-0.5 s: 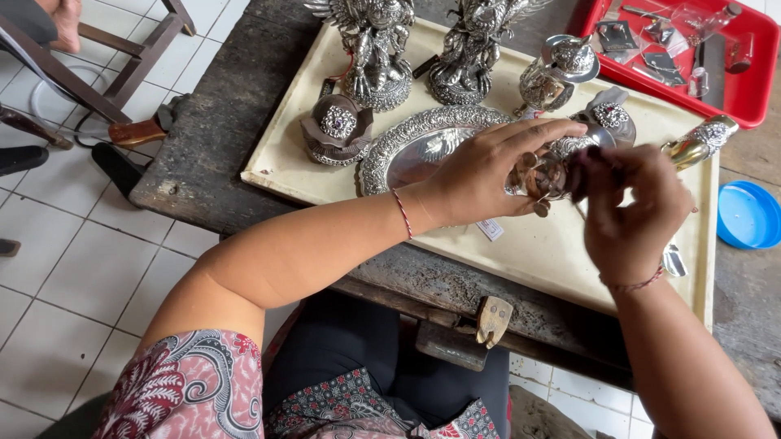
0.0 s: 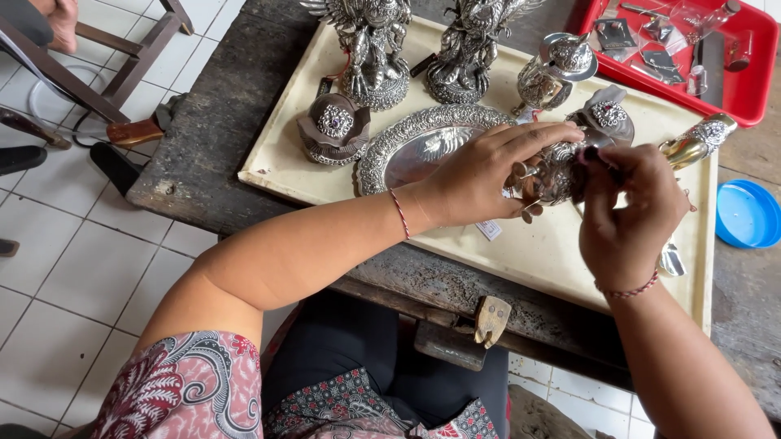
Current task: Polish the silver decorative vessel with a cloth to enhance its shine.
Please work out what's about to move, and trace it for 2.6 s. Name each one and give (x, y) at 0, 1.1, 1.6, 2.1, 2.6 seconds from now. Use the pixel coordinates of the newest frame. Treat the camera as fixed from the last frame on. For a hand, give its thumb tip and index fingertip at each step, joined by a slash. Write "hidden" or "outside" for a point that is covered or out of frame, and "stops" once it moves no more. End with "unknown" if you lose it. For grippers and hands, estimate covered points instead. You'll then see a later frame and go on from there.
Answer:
ornate silver vessel: (558, 171) (559, 166) (562, 154) (565, 161) (565, 138)
dark maroon polishing cloth: (587, 168) (596, 165) (573, 179) (596, 170) (590, 157)
left hand: (531, 201)/(577, 134) (542, 209)/(573, 129) (555, 210)/(566, 118) (549, 208)/(571, 122) (514, 155)/(570, 109)
right hand: (601, 157)/(603, 161) (605, 142)/(611, 162) (585, 168)/(587, 171) (607, 153)/(607, 165) (588, 148)/(567, 174)

